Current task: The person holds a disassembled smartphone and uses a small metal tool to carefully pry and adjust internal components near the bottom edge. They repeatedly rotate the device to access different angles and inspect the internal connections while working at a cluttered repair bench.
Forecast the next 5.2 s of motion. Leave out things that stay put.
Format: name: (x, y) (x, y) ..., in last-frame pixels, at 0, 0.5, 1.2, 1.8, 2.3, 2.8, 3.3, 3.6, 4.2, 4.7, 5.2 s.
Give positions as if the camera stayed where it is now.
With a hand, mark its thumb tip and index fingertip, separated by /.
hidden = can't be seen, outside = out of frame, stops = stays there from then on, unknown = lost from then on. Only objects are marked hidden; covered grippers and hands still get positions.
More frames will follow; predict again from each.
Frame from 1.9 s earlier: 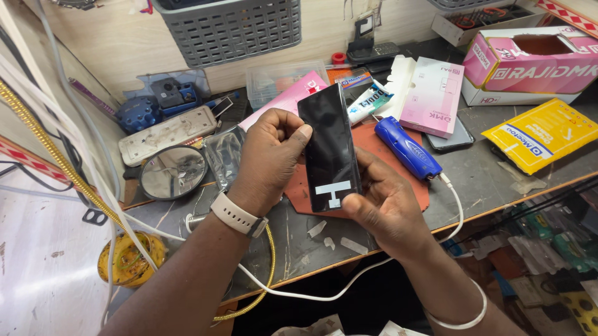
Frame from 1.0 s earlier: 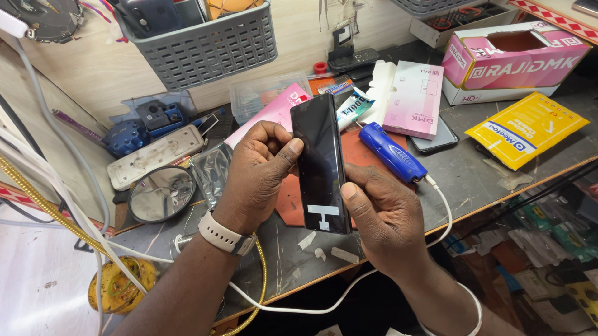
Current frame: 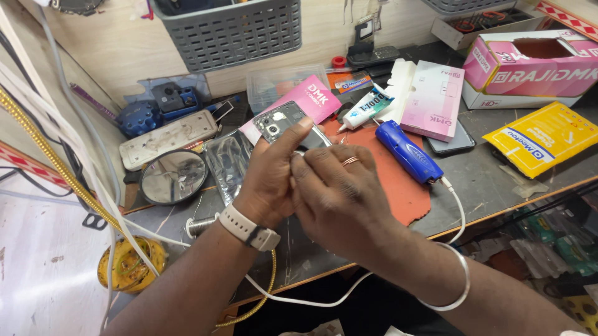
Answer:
disassembled smartphone: (297, 138) (301, 156) (303, 151) (302, 151) (300, 147) (298, 145) (305, 151) (315, 157) (336, 236) (303, 238) (301, 229)
left hand: (303, 117)/(312, 106) (306, 147)/(311, 128) (316, 151)/(320, 128) (316, 151)/(321, 127) (314, 144)/(318, 124) (312, 142)/(318, 122) (305, 137)/(313, 123) (318, 134)/(319, 123) (233, 229)/(345, 187) (253, 223)/(307, 207) (263, 219)/(311, 206)
right hand: (292, 184)/(290, 161) (368, 183)/(361, 173) (351, 202)/(352, 184) (348, 197)/(344, 192) (354, 188)/(345, 185) (353, 188)/(345, 183) (354, 213)/(370, 156) (361, 223)/(371, 173) (382, 312)/(407, 290) (343, 285)/(343, 270) (330, 297)/(340, 267)

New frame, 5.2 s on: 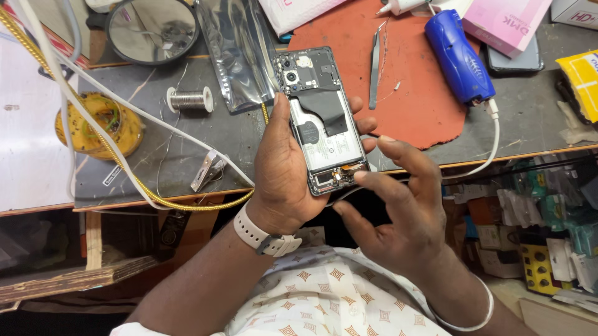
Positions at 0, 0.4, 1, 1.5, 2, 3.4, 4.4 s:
disassembled smartphone: (320, 121) (324, 118) (328, 117) (327, 116) (320, 111) (322, 110) (310, 107)
left hand: (274, 97)/(340, 94) (279, 93)/(344, 98) (282, 92)/(356, 99) (278, 96)/(344, 94) (274, 97)/(339, 95) (279, 95)/(348, 101) (266, 107)/(347, 89)
right hand: (337, 202)/(360, 175) (336, 192)/(351, 177) (340, 191)/(353, 172) (365, 197)/(389, 168) (348, 197)/(373, 169) (375, 167)/(378, 152) (381, 173)/(404, 138)

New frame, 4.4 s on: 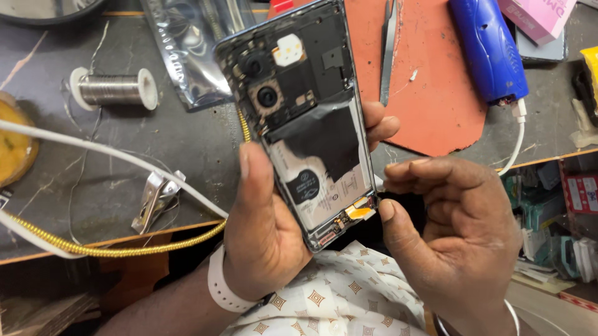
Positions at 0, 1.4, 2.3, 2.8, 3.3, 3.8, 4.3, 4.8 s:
disassembled smartphone: (304, 131) (335, 156) (321, 168) (330, 158) (323, 122) (326, 132) (320, 129) (322, 127)
left hand: (236, 142)/(354, 98) (283, 244)/(283, 279) (269, 245)/(309, 252) (285, 247)/(342, 204) (234, 126)/(370, 89) (245, 100)/(363, 100) (250, 97)/(360, 105) (256, 102)/(360, 109)
right hand: (384, 205)/(418, 165) (392, 217)/(384, 190) (390, 217)/(392, 199) (398, 213)/(396, 196) (399, 223)/(457, 191) (346, 251)/(385, 199) (346, 226)/(366, 203) (350, 216)/(361, 198)

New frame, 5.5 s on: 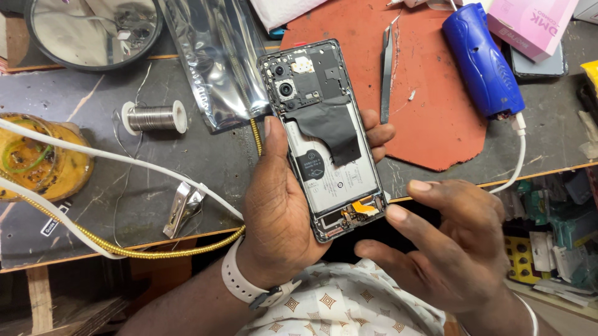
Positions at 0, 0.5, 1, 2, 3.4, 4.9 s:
disassembled smartphone: (322, 140) (317, 140) (315, 140) (316, 138) (321, 37) (335, 36)
left hand: (261, 120)/(351, 119) (260, 125)/(346, 120) (261, 126)/(344, 119) (261, 124)/(343, 119) outside outside
right hand: (359, 248)/(396, 210) (347, 243)/(375, 207) (342, 246)/(370, 207) (338, 249)/(371, 204) (364, 213)/(409, 131) (347, 220)/(390, 140)

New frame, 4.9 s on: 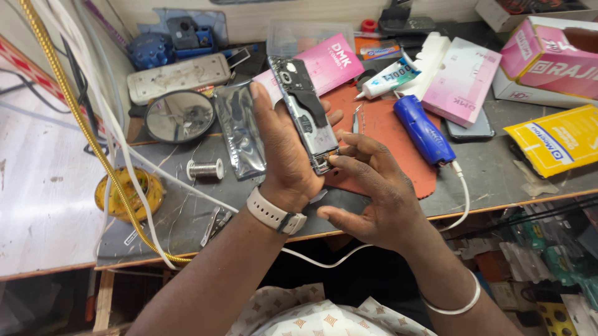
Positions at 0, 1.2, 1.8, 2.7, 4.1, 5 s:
disassembled smartphone: (305, 114) (310, 85) (296, 79) (301, 87) (305, 94) (305, 101)
flat pink box with open white flap: (462, 81) (462, 70) outside (445, 45) stops
grey-blue phone back cover: (470, 126) (470, 126) (470, 126) (507, 98) (502, 142) (502, 142)
left hand: (252, 98)/(308, 86) (266, 16)/(316, 34) (269, 34)/(299, 34) (260, 31)/(308, 34) (271, 37)/(315, 40) (277, 45)/(313, 53)
right hand: (319, 214)/(333, 158) (430, 84)/(505, 46) outside (508, 86)/(524, 74) (468, 89)/(459, 75) (475, 94)/(472, 82)

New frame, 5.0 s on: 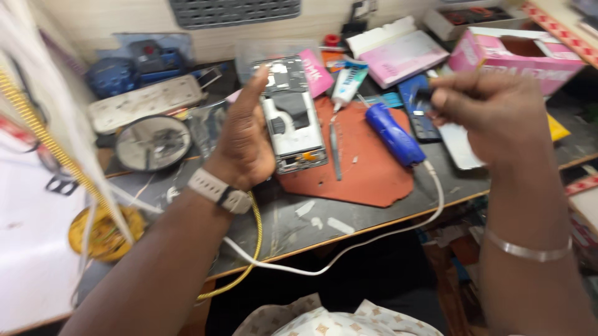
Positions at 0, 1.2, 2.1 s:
disassembled smartphone: (291, 115) (302, 122) (301, 125)
small black phone component: (424, 96) (364, 152) (298, 162)
left hand: (262, 66)/(293, 71) (284, 80)/(313, 88) (280, 85)/(302, 89)
right hand: (438, 97)/(433, 87) (374, 161)/(379, 151) (314, 180)/(305, 175)

